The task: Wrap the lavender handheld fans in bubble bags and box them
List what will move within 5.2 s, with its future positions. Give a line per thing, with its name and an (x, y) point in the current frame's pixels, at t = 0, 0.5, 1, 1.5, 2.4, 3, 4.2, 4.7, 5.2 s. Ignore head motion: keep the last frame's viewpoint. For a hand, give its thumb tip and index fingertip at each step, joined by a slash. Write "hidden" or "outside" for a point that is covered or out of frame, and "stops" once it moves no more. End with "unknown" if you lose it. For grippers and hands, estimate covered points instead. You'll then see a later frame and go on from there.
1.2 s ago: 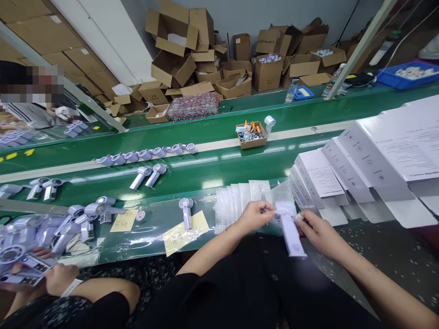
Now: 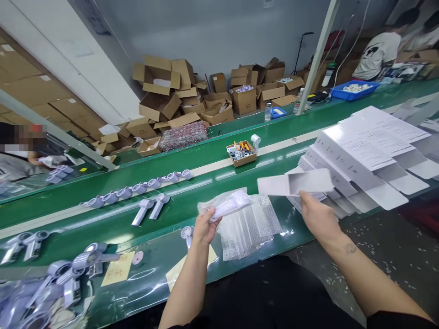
lavender handheld fan: (230, 204) (231, 173) (240, 172) (247, 171) hidden hidden hidden hidden hidden
lavender handheld fan: (187, 237) (187, 237) (187, 237) (187, 237) (287, 233) (296, 242) (301, 241) (300, 245) (295, 237)
clear bubble bag: (225, 204) (228, 172) (241, 159) (245, 168) hidden hidden hidden hidden hidden
clear bubble bag: hidden hidden hidden (264, 207) (262, 211) (274, 206) (283, 211) (284, 216) (300, 230)
small white product box: (296, 184) (245, 174) (243, 167) (248, 172) (276, 162) stops
left hand: (216, 208)/(212, 206) (222, 175)/(219, 176) (244, 165)/(242, 163) (246, 190)/(246, 185) (273, 230)/(274, 238) (278, 220)/(279, 222) (285, 226)/(280, 221) (286, 237)/(289, 236) (284, 228)/(285, 225)
right hand: (301, 201)/(296, 193) (252, 176)/(245, 170) (243, 177)/(242, 168) (251, 175)/(249, 167) (280, 224)/(280, 222) (296, 227)/(288, 221) (297, 228)/(295, 220) (297, 231)/(302, 231) (313, 230)/(316, 238)

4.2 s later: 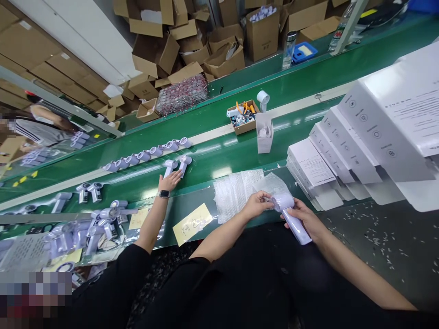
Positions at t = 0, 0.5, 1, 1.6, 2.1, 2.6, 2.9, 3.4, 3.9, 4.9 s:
lavender handheld fan: (292, 218) (291, 221) (286, 215) (267, 205) (240, 178) (267, 171) (263, 162) (257, 174) (242, 137) hidden
clear bubble bag: (276, 190) (276, 195) (287, 216) (266, 206) (237, 181) (272, 172) (270, 162) (261, 176) (241, 136) hidden
small white product box: hidden hidden hidden hidden (291, 189) (287, 191) (290, 186) (278, 174) (237, 133) (242, 140)
left hand: (275, 205)/(272, 199) (275, 215)/(278, 214) (271, 210)/(273, 207) (259, 194)/(258, 194) (221, 177)/(225, 176) (267, 176)/(260, 172) (270, 167)/(268, 159) (259, 191)/(270, 179) (238, 207)/(240, 209) (252, 219)/(253, 218)
right hand: (287, 210)/(288, 200) (287, 211)/(294, 211) (303, 217)/(305, 224) (308, 197)/(321, 193) (284, 197)/(281, 193) (267, 190)/(265, 183) (264, 190)/(264, 175) (265, 185)/(264, 175) (246, 144)/(240, 133) (260, 218)/(254, 198)

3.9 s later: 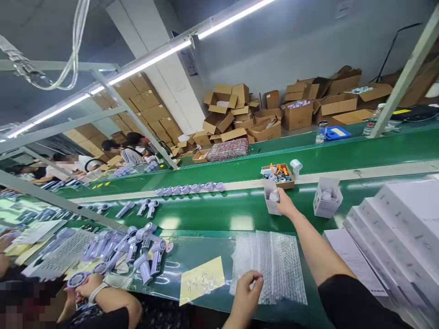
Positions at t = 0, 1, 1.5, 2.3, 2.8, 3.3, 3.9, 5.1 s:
clear bubble bag: hidden hidden hidden hidden (245, 259) (231, 247) (221, 251) (284, 280)
stack of bubble bags: (269, 267) (269, 267) (261, 267) (267, 266) (274, 261) (272, 254) (255, 264) (257, 266)
left hand: (260, 277)/(263, 281) (275, 303)/(276, 303) (273, 313)/(267, 290) (249, 266)/(243, 260) (252, 257)/(261, 265) (231, 254)/(230, 251) (215, 252)/(213, 248) (284, 279)/(280, 277)
right hand: (278, 204)/(273, 192) (286, 309)/(279, 271) (290, 300)/(281, 284) (272, 286)/(280, 258) (268, 264)/(282, 250) (268, 258)/(279, 246) (240, 267)/(258, 251) (292, 273)/(285, 257)

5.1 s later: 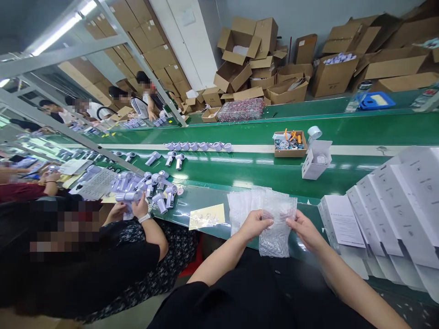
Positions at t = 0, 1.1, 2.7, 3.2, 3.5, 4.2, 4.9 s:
lavender handheld fan: hidden hidden hidden (238, 235) (254, 236) (298, 252) (328, 289)
clear bubble bag: (276, 224) (267, 207) (191, 209) (229, 201) (237, 218) (296, 200) (311, 257)
left hand: (277, 222)/(274, 222) (268, 223)/(258, 224) (185, 215)/(186, 212) (222, 204)/(227, 202) (241, 207)/(245, 207) (277, 230)/(283, 226) (313, 268)/(310, 266)

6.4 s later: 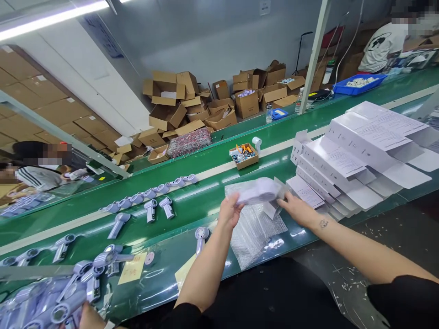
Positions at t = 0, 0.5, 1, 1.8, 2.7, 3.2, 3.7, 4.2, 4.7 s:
lavender handheld fan: (254, 192) (273, 199) (260, 189) hidden hidden hidden hidden hidden hidden
lavender handheld fan: (201, 239) (201, 239) (201, 239) (246, 221) (302, 234) (296, 229) (297, 232) (295, 225) (291, 215)
clear bubble bag: (251, 192) (273, 199) (260, 189) hidden hidden hidden hidden hidden hidden
clear bubble bag: hidden hidden (263, 208) (263, 208) (268, 204) (272, 191) (278, 193) (300, 225) (297, 213)
small white product box: (278, 196) (272, 202) (261, 189) (260, 166) stops
left hand: (237, 193)/(236, 193) (272, 203)/(272, 198) (237, 219)/(237, 206) (242, 228)/(248, 235) (275, 222)/(276, 223) (275, 212)/(278, 214) (281, 225)/(284, 224) (286, 218)/(284, 222) (285, 210)/(282, 207)
right hand: (289, 207)/(279, 203) (271, 214)/(269, 203) (265, 194)/(262, 186) (252, 210)/(252, 211) (295, 223)/(295, 221) (288, 218)/(288, 217) (291, 219)/(293, 220) (305, 221)/(312, 221) (356, 181)/(364, 179)

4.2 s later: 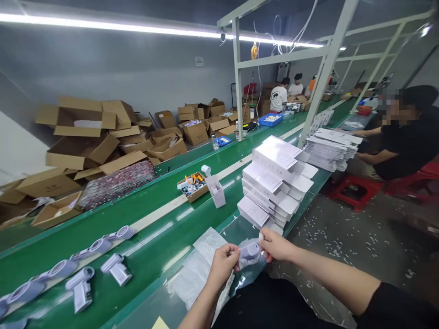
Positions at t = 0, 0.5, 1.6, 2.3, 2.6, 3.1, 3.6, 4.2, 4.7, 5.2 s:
lavender handheld fan: (250, 251) (244, 243) (182, 235) (208, 236) (216, 230) (221, 238) (195, 205) hidden hidden hidden
lavender handheld fan: hidden (172, 294) (172, 294) (172, 294) (172, 294) (172, 294) (169, 299) (212, 229) (226, 241) (226, 253)
clear bubble bag: (250, 253) (244, 242) (178, 236) (205, 235) (215, 228) (220, 236) (196, 205) hidden hidden hidden
clear bubble bag: hidden hidden hidden hidden hidden hidden (216, 241) (213, 242) (220, 233) (204, 248)
small white product box: hidden hidden (224, 232) (225, 236) (221, 231) (220, 234) (195, 205) (200, 202) stops
left hand: (239, 248)/(239, 253) (235, 242)/(234, 238) (163, 247)/(165, 245) (196, 234)/(195, 237) (211, 221)/(208, 222) (224, 247)/(224, 236) (182, 291)/(179, 303) (220, 247)/(226, 250) (222, 244)/(226, 244) (219, 261)/(223, 259)
right hand: (256, 244)/(261, 242) (275, 200)/(281, 196) (239, 239)/(229, 239) (226, 248)/(222, 232) (225, 250)/(223, 231) (224, 250)/(222, 230) (201, 212)/(197, 198) (220, 227)/(220, 228) (232, 242)/(230, 241) (228, 251)/(229, 246)

